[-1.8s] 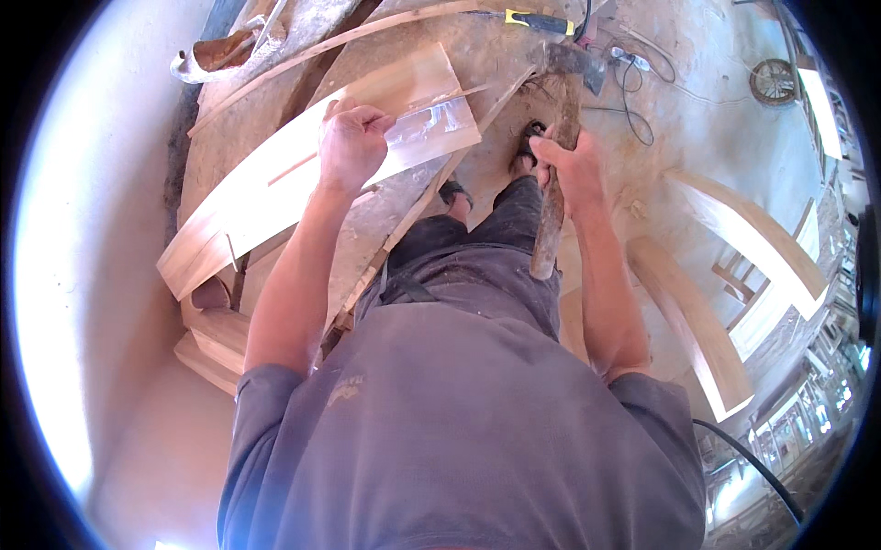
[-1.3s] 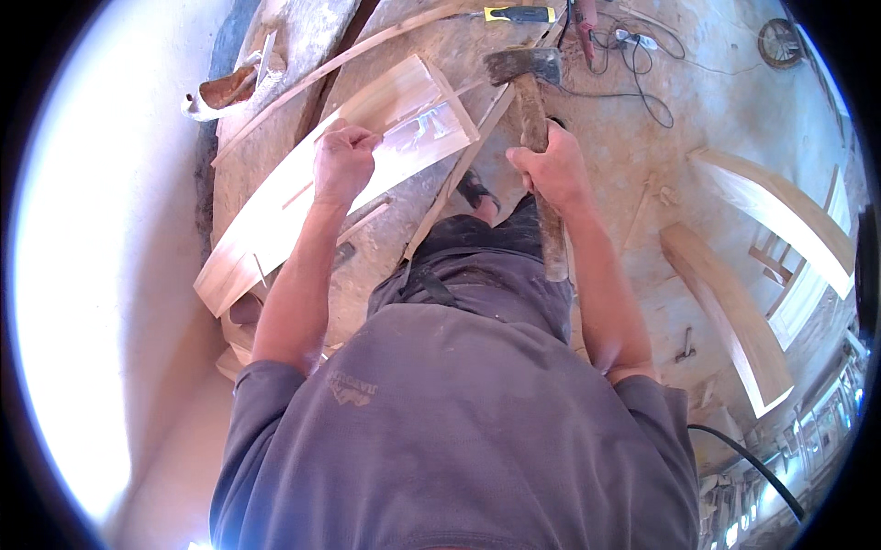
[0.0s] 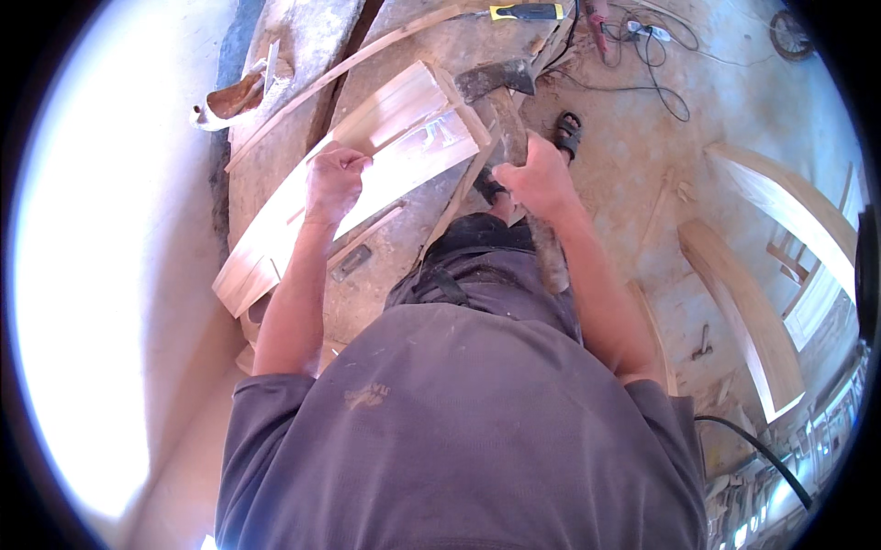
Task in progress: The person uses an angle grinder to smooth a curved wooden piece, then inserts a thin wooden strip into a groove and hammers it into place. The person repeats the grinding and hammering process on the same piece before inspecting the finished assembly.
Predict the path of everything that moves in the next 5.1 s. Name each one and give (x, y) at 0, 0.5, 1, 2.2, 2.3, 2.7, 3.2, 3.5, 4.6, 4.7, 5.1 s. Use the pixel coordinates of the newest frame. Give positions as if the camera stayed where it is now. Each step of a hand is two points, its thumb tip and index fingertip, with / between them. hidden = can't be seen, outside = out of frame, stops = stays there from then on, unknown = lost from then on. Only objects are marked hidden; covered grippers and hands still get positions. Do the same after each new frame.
hatchet with wooden handle: (512, 137) (504, 144) (499, 141) (465, 150) (461, 147) (468, 138) (441, 155) (434, 163) (414, 180) (399, 183) (373, 208)
thin wooden strip: (383, 146) (380, 149) (376, 151) (386, 150) (386, 147) (381, 153) (372, 166) (366, 175) (347, 179) (342, 183) (328, 195)
left hand: (367, 163)/(365, 164) (362, 166)/(360, 165) (360, 167)/(357, 167) (364, 166)/(361, 166) (364, 166)/(362, 166) (367, 162)/(368, 163) (358, 170)/(360, 167) (340, 185)/(341, 183) (307, 210)/(305, 210) (304, 213)/(303, 212) (302, 212)/(301, 216)
right hand: (502, 164)/(509, 152) (493, 168)/(505, 155) (487, 168)/(498, 154) (491, 195)/(493, 172) (491, 192)/(492, 170) (488, 184)/(498, 168) (452, 201)/(465, 181) (443, 201)/(455, 175) (428, 221)/(441, 193) (413, 230)/(425, 201) (381, 249)/(392, 225)

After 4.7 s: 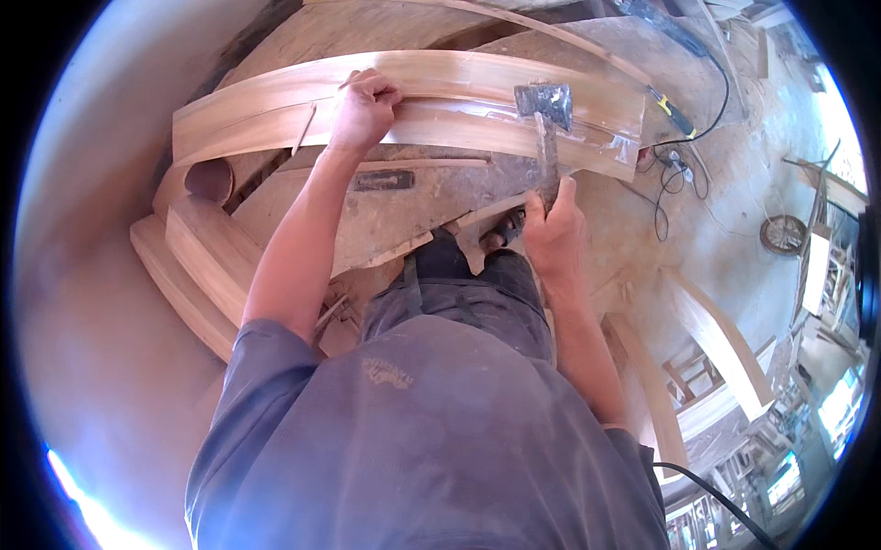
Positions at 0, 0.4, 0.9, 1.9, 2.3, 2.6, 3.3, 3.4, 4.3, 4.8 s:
hatchet with wooden handle: (548, 148) (510, 148) (488, 146) (489, 155) (476, 146) (478, 153) (465, 140) (463, 136) (466, 140) (464, 131)
thin wooden strip: (468, 102) (460, 99) (447, 98) (438, 97) (426, 96) (429, 100) (426, 102) (425, 100) (487, 106) (498, 106)
left hand: (399, 95)/(398, 93) (405, 91)/(404, 94) (404, 95)/(401, 99) (390, 84)/(389, 84) (387, 116)/(387, 116) (388, 129)/(387, 122) (399, 103)/(395, 103) (398, 103)/(394, 104) (404, 109)/(399, 99) (420, 107)/(417, 106)
right hand: (531, 194)/(552, 179) (486, 188)/(511, 175) (471, 187)/(499, 178) (461, 193)/(481, 187) (456, 189)/(479, 178) (455, 193)/(479, 181) (446, 184)/(470, 173) (444, 182)/(467, 172) (451, 185)/(478, 176) (458, 183)/(486, 165)

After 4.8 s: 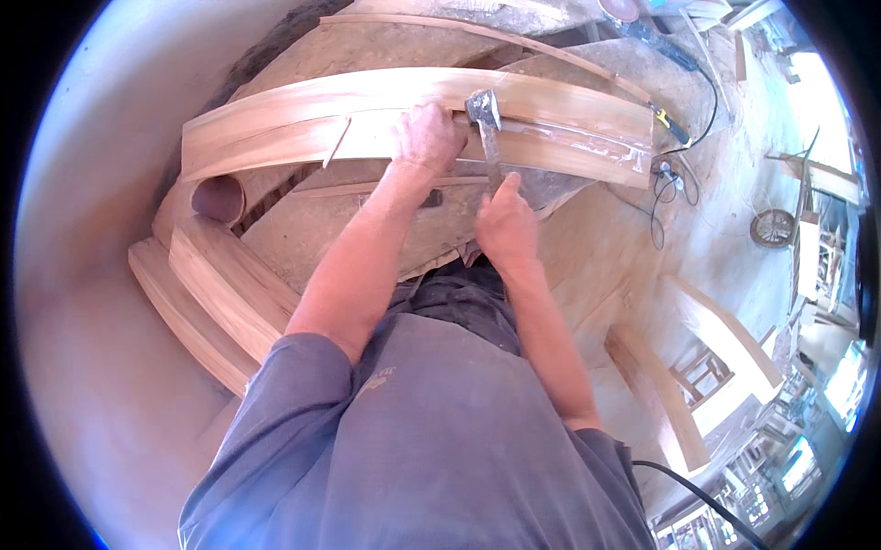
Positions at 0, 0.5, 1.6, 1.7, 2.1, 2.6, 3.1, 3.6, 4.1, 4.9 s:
hatchet with wooden handle: (491, 148) (488, 145) (495, 152) (499, 153) (514, 158) (501, 151) (511, 158) (567, 172) (518, 152) (490, 146)
thin wooden strip: (523, 124) (535, 122) (518, 125) (525, 127) (498, 123) (523, 126) (502, 126) (510, 124) (505, 126) (516, 126)
left hand: (448, 125)/(442, 125) (348, 41)/(340, 60) (441, 118)/(441, 118) (443, 113)/(438, 118) (447, 112)/(440, 119) (449, 113)/(441, 119) (443, 116)/(439, 120) (445, 116)/(439, 121) (446, 116)/(442, 122) (443, 114)/(433, 121)
right hand: (489, 197)/(513, 180) (493, 199)/(505, 182) (487, 196)/(509, 184) (485, 195)/(509, 184) (482, 190)/(507, 184) (487, 187)/(512, 181) (489, 195)/(517, 189) (514, 200)/(537, 202) (502, 190)/(526, 185) (479, 189)/(504, 181)

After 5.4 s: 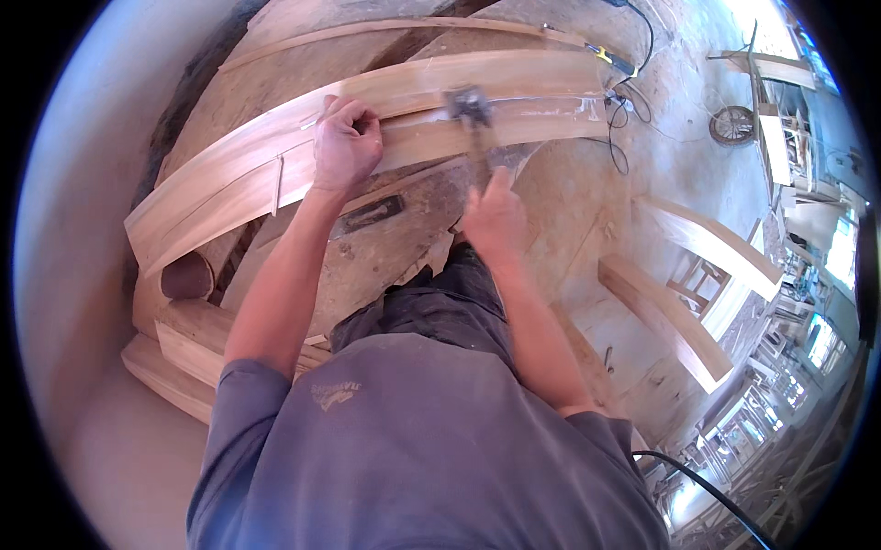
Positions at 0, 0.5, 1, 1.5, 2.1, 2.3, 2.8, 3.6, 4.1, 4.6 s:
hatchet with wooden handle: (478, 144) (507, 129) (510, 132) (529, 130) (548, 125) (563, 121) (592, 126) (534, 132) (510, 125) (470, 135)
thin wooden strip: (447, 110) (469, 108) (475, 106) (479, 101) (485, 103) (485, 102) (489, 100) (481, 100) (472, 102) (465, 112)
left hand: (380, 118)/(375, 122) (412, 107)/(408, 111) (421, 109)/(409, 111) (419, 109)/(408, 113) (409, 109)/(397, 116) (408, 110)/(397, 116) (408, 113)/(397, 117) (420, 107)/(408, 112) (414, 111)/(407, 112) (390, 120)/(391, 125)
right hand: (470, 189)/(494, 177) (498, 178)/(520, 170) (485, 177)/(508, 164) (513, 174)/(536, 166) (533, 169)/(554, 160) (550, 160)/(570, 155) (575, 158)/(593, 154) (523, 170)/(545, 163) (504, 171)/(528, 157) (470, 179)/(491, 167)

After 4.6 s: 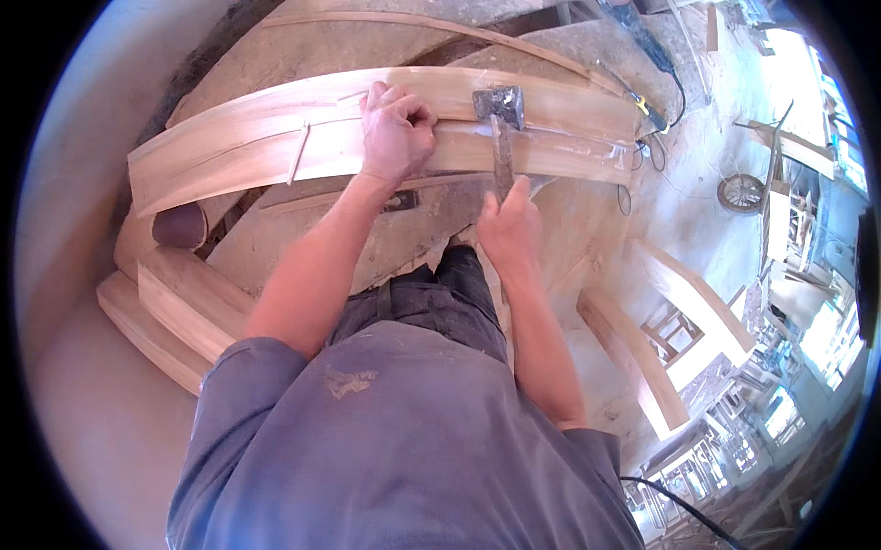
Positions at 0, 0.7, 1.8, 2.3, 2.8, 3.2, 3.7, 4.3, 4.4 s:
hatchet with wooden handle: (502, 151) (491, 154) (667, 172) (628, 68) stops
thin wooden strip: (502, 126) (500, 126) (509, 122) (529, 116) stops
angle grinder with orange disc: (643, 36) (643, 36) (643, 36) (643, 36) (618, 18) (646, 19) (713, 152) (592, 246) (564, 248)
left hand: (427, 115)/(427, 121) (422, 113)/(419, 119) (411, 112)/(411, 120) (403, 158)/(402, 134) (502, 226)/(505, 208) (531, 217)/(533, 204) (669, 195)/(657, 172) (589, 205)/(598, 232) (563, 198)/(576, 224)
right hand: (490, 192)/(512, 185) (478, 194)/(499, 188) (645, 185)/(652, 191) (630, 83)/(632, 91) (638, 51)/(636, 35) (669, 48)/(672, 32) (695, 206)/(678, 185) (576, 284)/(558, 252) (556, 289)/(536, 259)

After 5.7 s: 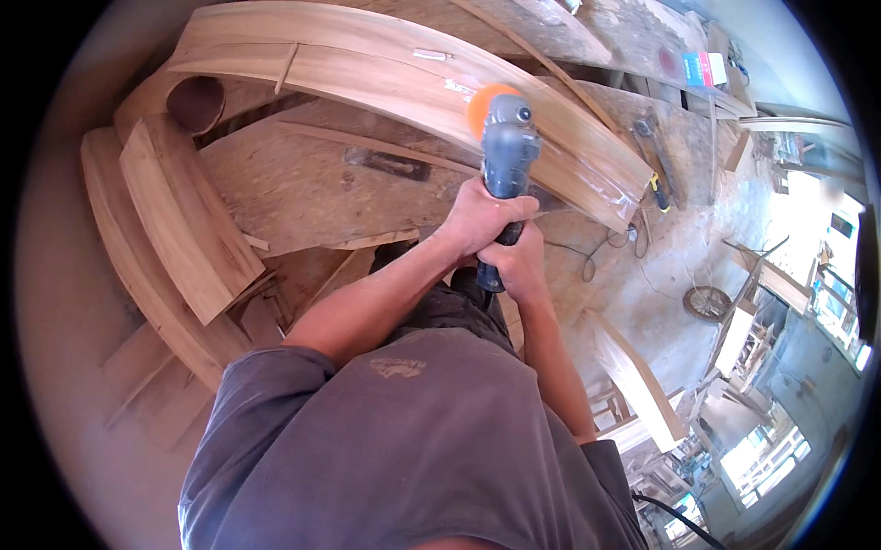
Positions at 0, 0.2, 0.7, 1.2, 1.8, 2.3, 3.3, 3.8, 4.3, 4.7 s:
angle grinder with orange disc: (505, 176) (500, 174) (509, 180) (523, 188) (541, 199) (576, 225) (584, 225) (587, 223) (546, 192) (478, 162)
left hand: (531, 204)/(522, 207) (525, 204)/(519, 206) (534, 210)/(522, 209) (546, 221)/(539, 223) (559, 235)/(552, 237) (586, 260)/(577, 260) (594, 265)/(587, 267) (590, 260)/(580, 258) (551, 230)/(545, 232) (505, 201)/(503, 205)
right hand: (479, 243)/(490, 219) (474, 243)/(485, 218) (481, 247)/(493, 221) (491, 251)/(504, 228) (508, 264)/(519, 242) (537, 280)/(547, 259) (552, 281)/(561, 260) (547, 277)/(556, 254) (504, 253)/(516, 230) (448, 236)/(466, 210)

